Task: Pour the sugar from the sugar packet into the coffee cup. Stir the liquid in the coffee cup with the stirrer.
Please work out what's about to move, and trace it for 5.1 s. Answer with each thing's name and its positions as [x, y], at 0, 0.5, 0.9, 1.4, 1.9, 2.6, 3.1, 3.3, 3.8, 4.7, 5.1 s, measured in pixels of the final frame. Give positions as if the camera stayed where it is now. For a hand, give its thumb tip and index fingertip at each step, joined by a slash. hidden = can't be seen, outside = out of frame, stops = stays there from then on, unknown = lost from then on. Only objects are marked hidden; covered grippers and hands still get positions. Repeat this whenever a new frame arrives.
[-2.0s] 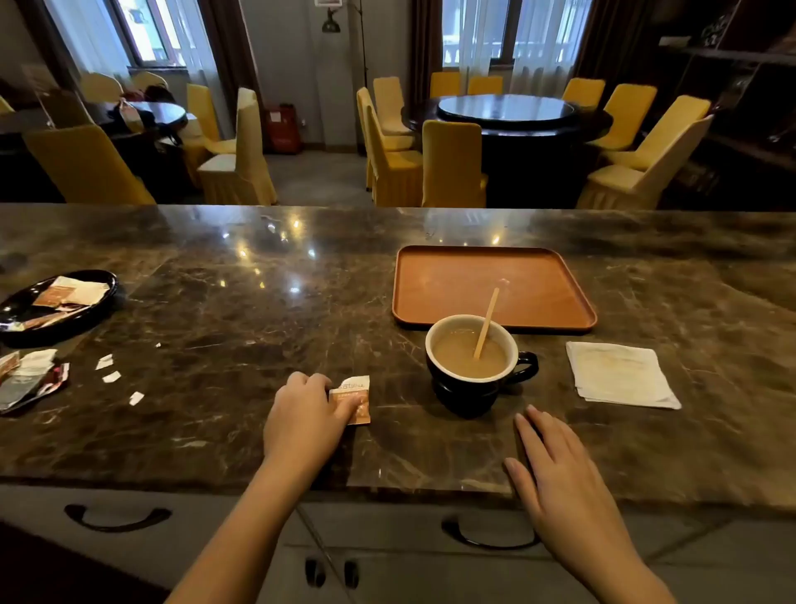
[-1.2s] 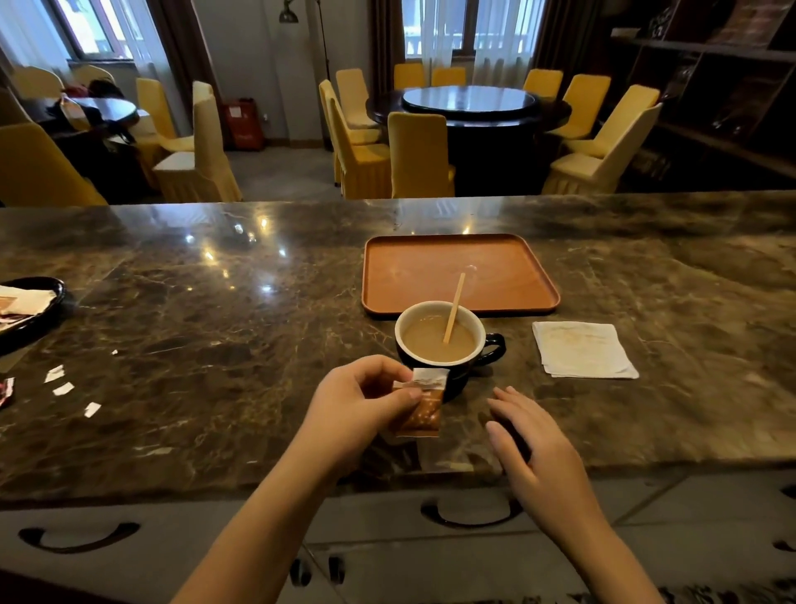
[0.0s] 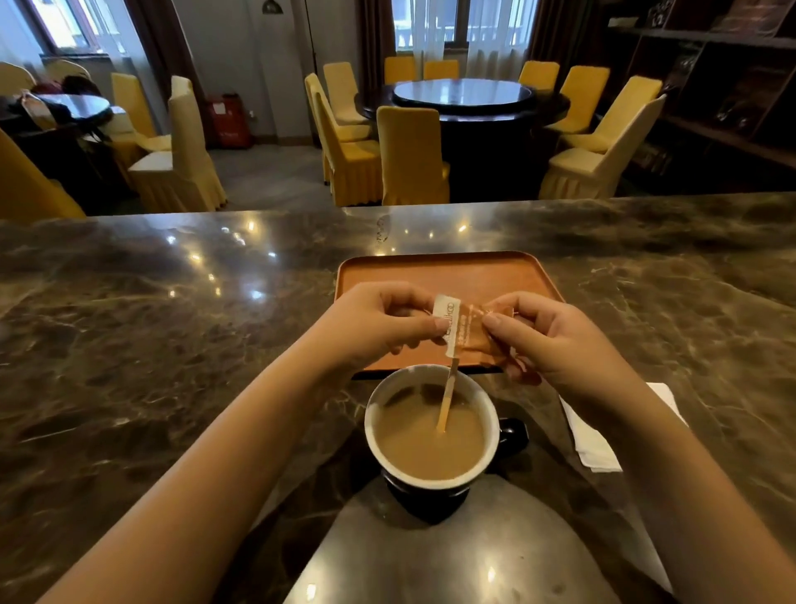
orange and white sugar packet: [473, 328] [456, 339] [451, 355] [452, 353] [458, 353] [459, 352] [482, 331] [485, 324] [435, 326] [275, 447] [271, 457]
wooden stirrer: [448, 396] [448, 396] [448, 396] [448, 396] [448, 396] [448, 396] [448, 396] [448, 396] [448, 396] [451, 381] [469, 394]
left hand: [449, 325]/[454, 318] [430, 333]/[439, 316] [433, 362]/[434, 342] [437, 364]/[438, 338] [445, 367]/[446, 339] [444, 359]/[445, 337] [464, 318]/[469, 304] [475, 297]/[484, 282] [410, 339]/[419, 321] [255, 452]/[260, 432] [252, 459]/[247, 442]
right hand: [484, 317]/[472, 320] [463, 349]/[453, 344] [457, 357]/[449, 356] [462, 359]/[449, 358] [456, 356]/[445, 354] [462, 355]/[451, 351] [488, 331]/[469, 318] [489, 319]/[475, 306] [448, 334]/[438, 320] [456, 332]/[455, 349] [464, 348]/[459, 363]

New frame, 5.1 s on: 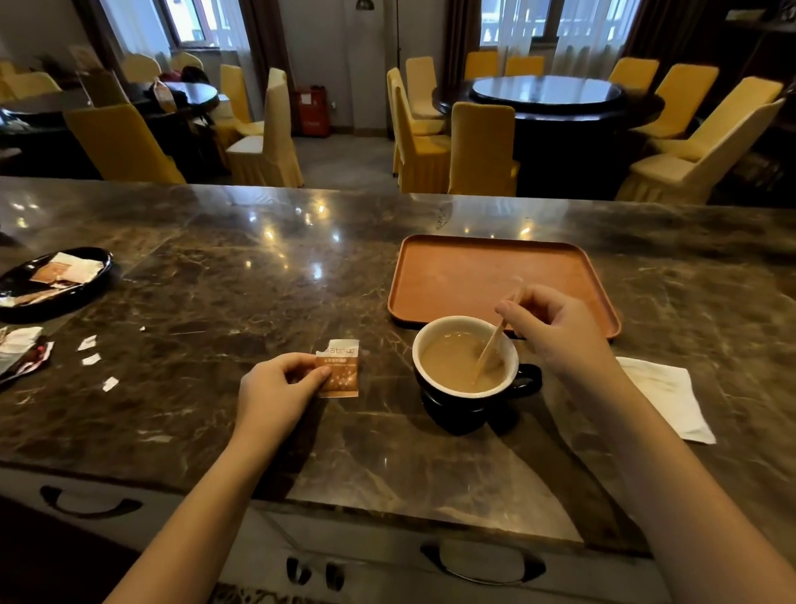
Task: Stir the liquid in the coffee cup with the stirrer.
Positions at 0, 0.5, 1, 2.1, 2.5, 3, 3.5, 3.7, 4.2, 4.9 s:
wooden stirrer: [496, 335] [525, 348] [516, 362] [488, 352] [514, 363] [478, 351] [523, 354] [521, 335] [522, 333] [545, 357]
left hand: [326, 365]/[323, 354] [376, 387]/[368, 355] [410, 443]/[393, 377] stops
right hand: [497, 299]/[492, 312] [540, 327]/[526, 333] [523, 338]/[513, 352] [493, 344]/[483, 341] [519, 342]/[510, 350] [487, 344]/[475, 340] [533, 337]/[521, 341] [541, 320]/[525, 322] [540, 318]/[527, 315] [570, 355]/[560, 345]

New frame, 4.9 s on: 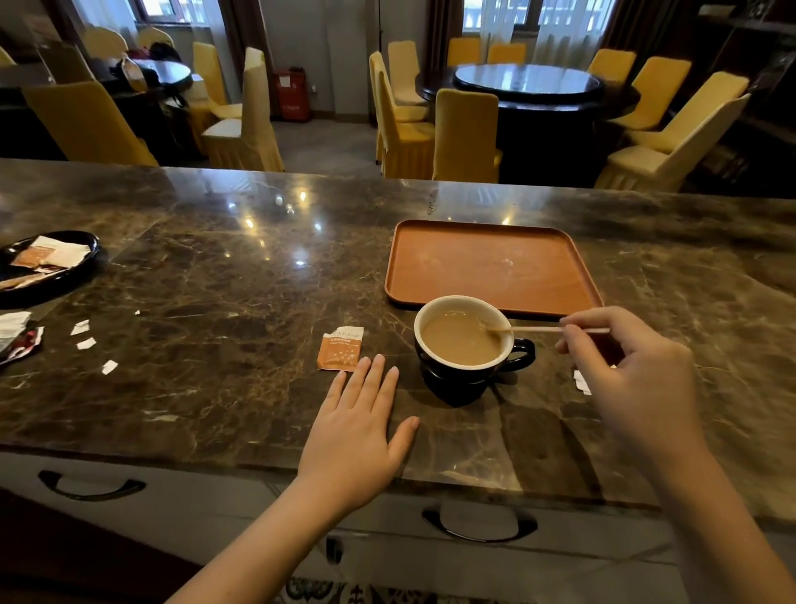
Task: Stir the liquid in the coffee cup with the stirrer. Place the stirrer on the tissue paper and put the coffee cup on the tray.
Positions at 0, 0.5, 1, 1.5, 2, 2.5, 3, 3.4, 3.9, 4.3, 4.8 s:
black coffee cup: [463, 349] [463, 349] [463, 349] [463, 349] [463, 349] [463, 349] [460, 349] [461, 348] [462, 348] [484, 334] [496, 272]
wooden stirrer: [542, 329] [540, 355] [593, 359] [634, 374] [612, 388] [612, 389] [617, 414] stops
left hand: [418, 412]/[397, 357] [416, 412]/[397, 354] [415, 414]/[395, 355] [415, 415]/[395, 355] [415, 414]/[395, 358] [414, 415]/[393, 359] [415, 417]/[395, 356] [413, 397]/[395, 349] [409, 371]/[390, 330] [412, 373]/[390, 329] [418, 380]/[391, 329]
right hand: [565, 327]/[555, 318] [581, 386]/[567, 380] [649, 405]/[642, 396] [666, 410]/[664, 407] [626, 410]/[623, 422] [631, 406]/[633, 405] [523, 340]/[509, 337] [513, 332]/[505, 355] [515, 332]/[518, 363] [538, 321]/[540, 348] [545, 267]/[547, 291]

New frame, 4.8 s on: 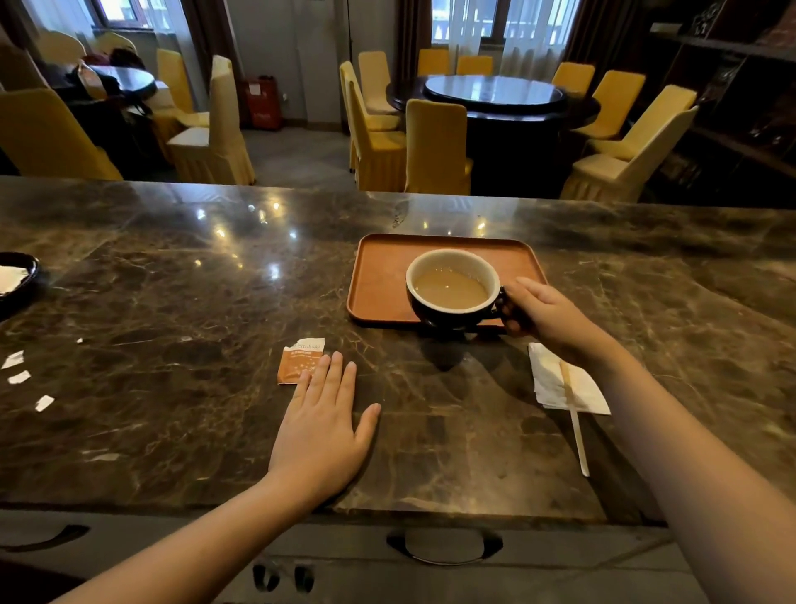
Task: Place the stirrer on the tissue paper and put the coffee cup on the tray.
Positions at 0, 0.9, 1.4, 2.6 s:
black coffee cup: [453, 290] [446, 256] stops
right hand: [502, 283]/[504, 307] [484, 251]/[473, 264] [479, 249]/[473, 263] [486, 257]/[475, 261]

